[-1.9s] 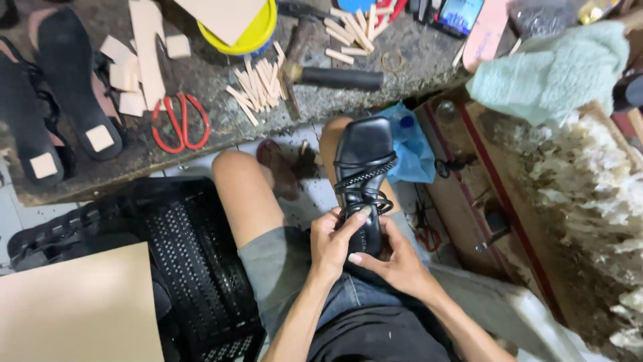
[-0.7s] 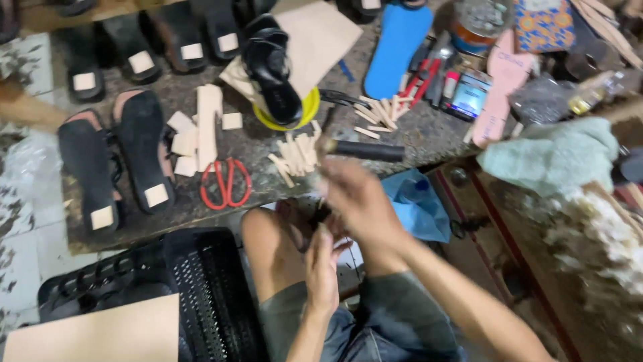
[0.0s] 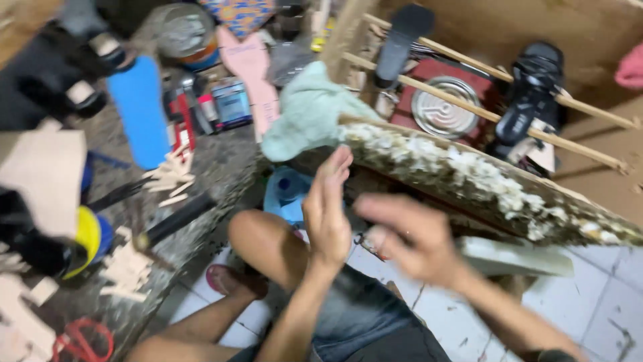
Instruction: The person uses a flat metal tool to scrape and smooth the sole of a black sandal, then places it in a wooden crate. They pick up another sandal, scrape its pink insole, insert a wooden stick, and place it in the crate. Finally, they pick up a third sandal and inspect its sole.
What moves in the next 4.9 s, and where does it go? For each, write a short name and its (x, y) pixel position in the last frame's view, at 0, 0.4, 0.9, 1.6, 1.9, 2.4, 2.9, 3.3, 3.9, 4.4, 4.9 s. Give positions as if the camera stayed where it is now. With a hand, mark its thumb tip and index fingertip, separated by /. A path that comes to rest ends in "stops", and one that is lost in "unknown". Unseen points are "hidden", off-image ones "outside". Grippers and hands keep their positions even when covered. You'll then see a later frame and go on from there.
black sandal with pink underside: (529, 96) (538, 76) (499, 52) (489, 64) (481, 70) (476, 79) (471, 87) (468, 94) stops
loose black sole: (402, 42) (413, 25) (439, 49) (443, 45) (431, 55) stops
left hand: (331, 180)/(342, 151) (426, 96)/(423, 60) (427, 105)/(434, 84) (445, 100)/(446, 58) (400, 123)/(397, 103) (210, 296)/(210, 267) (167, 306)/(177, 311) (138, 31)/outside unknown
right hand: (372, 234)/(363, 206) (489, 114)/(530, 105) (457, 97)/(489, 90) (451, 105)/(488, 90) (451, 85)/(465, 74) (205, 276)/(200, 267) (165, 257)/(163, 247) outside outside outside (514, 12)/(520, 23)

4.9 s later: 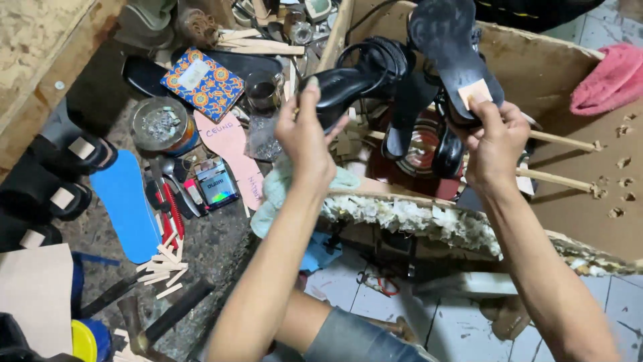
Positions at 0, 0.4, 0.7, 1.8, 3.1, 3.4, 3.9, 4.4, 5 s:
black sandal with pink underside: (450, 146) (450, 146) (450, 146) (450, 146) (451, 127) (455, 130) (474, 140) (453, 134) (464, 130)
loose black sole: (404, 116) (404, 116) (404, 116) (409, 111) (413, 124) stops
black strappy sandal with loose sole: (452, 58) (442, 56) (429, 75) (438, 67) (395, 95) stops
left hand: (310, 85)/(312, 94) (351, 106)/(339, 118) (348, 104)/(335, 111) (413, 160)/(408, 138) (349, 152)/(360, 117) (350, 160)/(371, 121) (383, 168)/(395, 137) (378, 163)/(391, 135) (377, 164)/(392, 134)
right hand: (478, 98)/(485, 105) (458, 91)/(470, 96) (446, 100)/(458, 104) (458, 93)/(470, 97) (459, 132)/(453, 98) (474, 122)/(466, 96) (483, 122)/(475, 118) (465, 120)/(467, 133) (473, 115)/(472, 125)

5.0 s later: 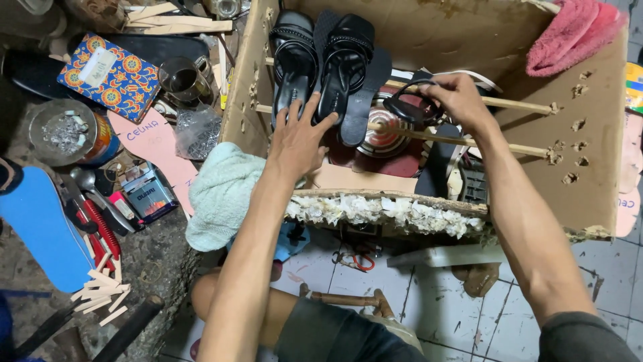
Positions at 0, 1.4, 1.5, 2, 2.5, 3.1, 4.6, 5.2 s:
black sandal with pink underside: (414, 103) (433, 85) (434, 85) (433, 84) (444, 73) (326, 304) outside outside
hammer with black handle: (126, 332) (126, 332) (126, 332) (126, 332) (126, 332) (126, 332) (282, 334) (279, 304)
left hand: (323, 149)/(336, 114) (323, 150)/(337, 112) (324, 150)/(337, 112) (324, 150)/(337, 111) (326, 140)/(330, 104) outside/(270, 335) outside outside
right hand: (421, 85)/(421, 97) (429, 84)/(451, 65) (429, 84)/(451, 64) (428, 84)/(450, 64) (450, 77)/(468, 51) (294, 312)/(283, 311) outside (248, 361)/outside

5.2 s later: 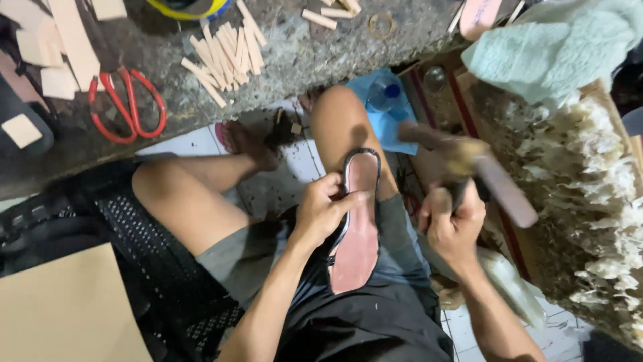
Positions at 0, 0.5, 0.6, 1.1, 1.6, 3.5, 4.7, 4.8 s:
black sandal with pink underside: (355, 223) (363, 230) (367, 227) (347, 226) (312, 198) (319, 202) (304, 216) (300, 218)
hammer with black handle: (460, 176) (446, 188) (437, 200) (445, 211) (413, 190) (405, 241) (376, 77) (383, 68)
left hand: (364, 195)/(354, 190) (371, 201)/(357, 195) (375, 200)/(360, 193) (335, 208)/(319, 188) (293, 215)/(274, 204) (302, 214)/(288, 206) (266, 231)/(262, 214) (262, 233)/(254, 218)
right hand: (429, 189)/(418, 211) (436, 197)/(427, 220) (419, 212)/(416, 233) (435, 225)/(427, 247) (444, 202)/(428, 217) (394, 253)/(397, 239) (378, 96)/(395, 77) (381, 82)/(397, 63)

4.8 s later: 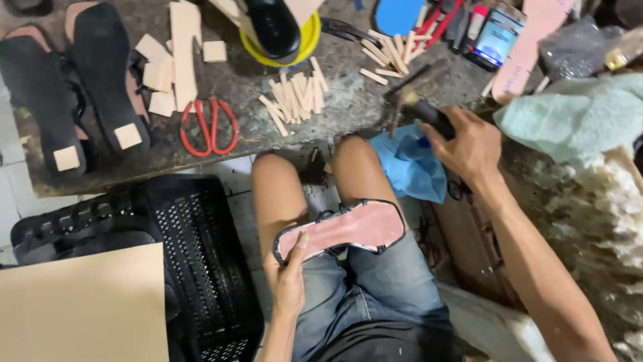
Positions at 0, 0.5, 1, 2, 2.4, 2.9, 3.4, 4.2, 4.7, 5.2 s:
black sandal with pink underside: (340, 231) (334, 225) (329, 221) (335, 226) (328, 226) (327, 226) (328, 225) (329, 229) (329, 231) (342, 223)
hammer with black handle: (427, 113) (440, 106) stops
thin beige strip: (320, 73) (320, 73) (317, 72) (339, 194) (326, 228) (322, 226) (322, 226) (324, 226) stops
left hand: (304, 239)/(298, 226) (298, 232)/(293, 223) (297, 229)/(293, 221) (312, 240)/(293, 227) (316, 243)/(300, 217) (316, 243)/(302, 219) (314, 241)/(302, 217) (316, 227)/(307, 222) (318, 227)/(305, 220) (312, 226)/(304, 221)
right hand: (425, 124)/(439, 110) (359, 105)/(359, 90) (321, 80)/(312, 60) (354, 199)/(355, 207) (339, 225)/(335, 218) (335, 223)/(333, 218) (333, 222)/(333, 219) (334, 223)/(333, 220) (335, 219)/(342, 213) (326, 114)/(326, 100)

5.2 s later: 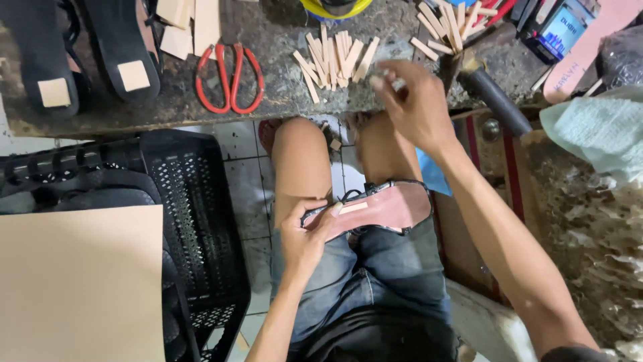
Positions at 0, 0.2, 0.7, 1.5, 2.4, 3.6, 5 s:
black sandal with pink underside: (370, 210) (367, 211) (366, 212) (364, 209) (365, 207) (413, 270) (501, 283)
thin beige strip: (352, 208) (352, 208) (350, 208) (350, 208) (347, 208) (416, 257) (507, 284)
thin beige strip: (363, 66) (362, 69) (384, 98) (350, 226) (352, 224) (409, 276) (491, 282)
left hand: (338, 209)/(327, 203) (337, 208)/(327, 206) (332, 208)/(327, 201) (331, 212)/(326, 199) (345, 227)/(326, 204) (409, 265)/(400, 218) (521, 267)/(499, 232)
right hand: (375, 87)/(377, 70) (360, 60)/(370, 37) (397, 94)/(399, 96) (365, 222)/(365, 219) (368, 218)/(369, 214) (422, 275)/(428, 247) outside

